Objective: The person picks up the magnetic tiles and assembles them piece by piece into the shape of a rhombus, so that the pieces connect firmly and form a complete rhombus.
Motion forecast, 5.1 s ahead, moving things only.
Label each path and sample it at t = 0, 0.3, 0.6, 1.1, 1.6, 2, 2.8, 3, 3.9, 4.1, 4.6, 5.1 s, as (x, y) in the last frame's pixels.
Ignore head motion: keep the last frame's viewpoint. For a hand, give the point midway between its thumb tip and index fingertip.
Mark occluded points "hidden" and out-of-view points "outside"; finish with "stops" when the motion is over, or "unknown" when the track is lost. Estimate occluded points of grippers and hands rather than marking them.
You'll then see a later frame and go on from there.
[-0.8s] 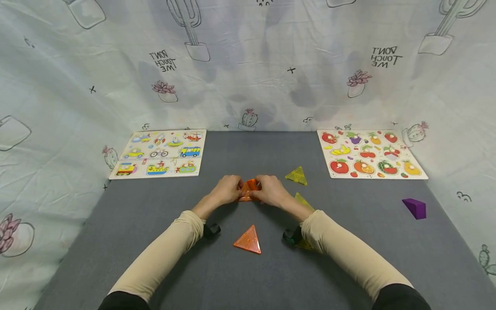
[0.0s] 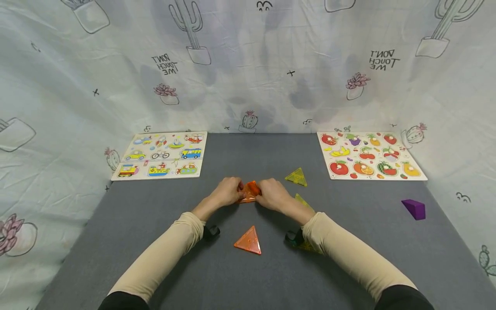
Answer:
orange triangular magnetic tile: (250, 242) (250, 242) (253, 240) (251, 239) (237, 226) (224, 184) (244, 183) (244, 185) (245, 188) (247, 190) stops
left hand: (241, 194) (242, 196) (250, 233) (249, 239) (236, 226) (220, 185) (242, 187) (240, 189) (239, 195) (242, 196) (251, 187) (249, 186)
right hand: (257, 198) (258, 198) (258, 197) (260, 197) (259, 197) (259, 198) (258, 196) (259, 198) (259, 198) (255, 195) (262, 193) (301, 189)

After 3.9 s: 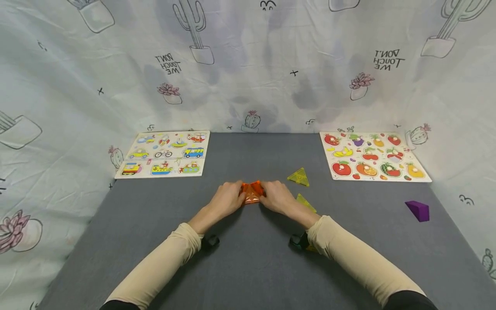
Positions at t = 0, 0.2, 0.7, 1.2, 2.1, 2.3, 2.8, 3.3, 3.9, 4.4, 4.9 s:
orange triangular magnetic tile: (252, 198) (252, 198) (257, 199) (253, 196) (245, 191) (242, 191) (235, 191) stops
orange triangular magnetic tile: (257, 188) (256, 190) (257, 193) (256, 192) (246, 188) (244, 187) (239, 185) stops
orange triangular magnetic tile: (246, 188) (248, 189) (252, 189) (250, 192) hidden hidden (229, 187) stops
yellow triangular magnetic tile: (300, 177) (300, 177) (300, 177) (300, 177) (297, 176) (293, 178) (288, 186) (285, 188) (284, 194) (285, 194) (289, 195)
yellow triangular magnetic tile: (305, 202) (305, 202) (305, 202) (305, 202) (305, 202) (305, 202) (296, 207) (308, 194) (305, 188) (297, 181) (294, 186)
left hand: (240, 194) (243, 195) (252, 186) (250, 185) (243, 175) (258, 180) (281, 199) (280, 204) (279, 209) (280, 210) (286, 213)
right hand: (260, 197) (256, 195) (262, 192) (302, 189) (296, 183) (292, 186) (297, 198) (306, 197) (304, 195) (296, 187) (294, 195)

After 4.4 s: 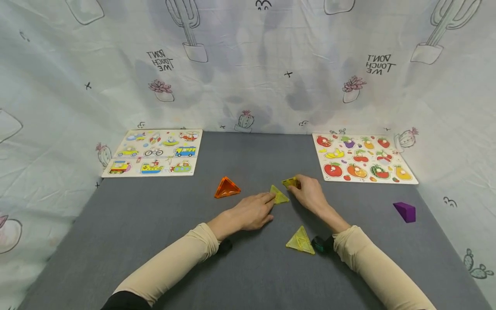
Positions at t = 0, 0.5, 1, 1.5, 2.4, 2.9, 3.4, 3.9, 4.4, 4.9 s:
yellow triangular magnetic tile: (278, 195) (282, 197) (289, 204) (289, 204) (289, 204) (289, 204) (289, 204) (289, 204) (284, 207) (283, 209)
yellow triangular magnetic tile: (291, 183) (287, 187) (296, 186) (300, 187) (296, 193) (293, 194) (293, 194) (292, 195) (289, 197) (287, 199)
yellow triangular magnetic tile: (301, 241) (301, 241) (301, 243) (279, 227) (270, 195) (277, 194) (276, 194) (281, 194) (280, 198) (279, 201)
left hand: (273, 211) (279, 214) (296, 237) (273, 232) (265, 195) (275, 197) (275, 199) (279, 198) (272, 191) (228, 176)
right hand: (288, 188) (287, 196) (298, 195) (301, 195) (295, 202) (292, 201) (292, 201) (290, 202) (282, 193) (281, 197)

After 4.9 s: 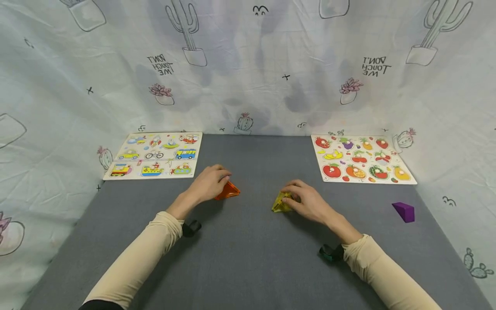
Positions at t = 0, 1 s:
orange triangular magnetic tile: (228, 194) (249, 210)
orange triangular magnetic tile: (232, 188) (250, 197)
orange triangular magnetic tile: (222, 191) (243, 199)
left hand: (228, 177) (247, 199)

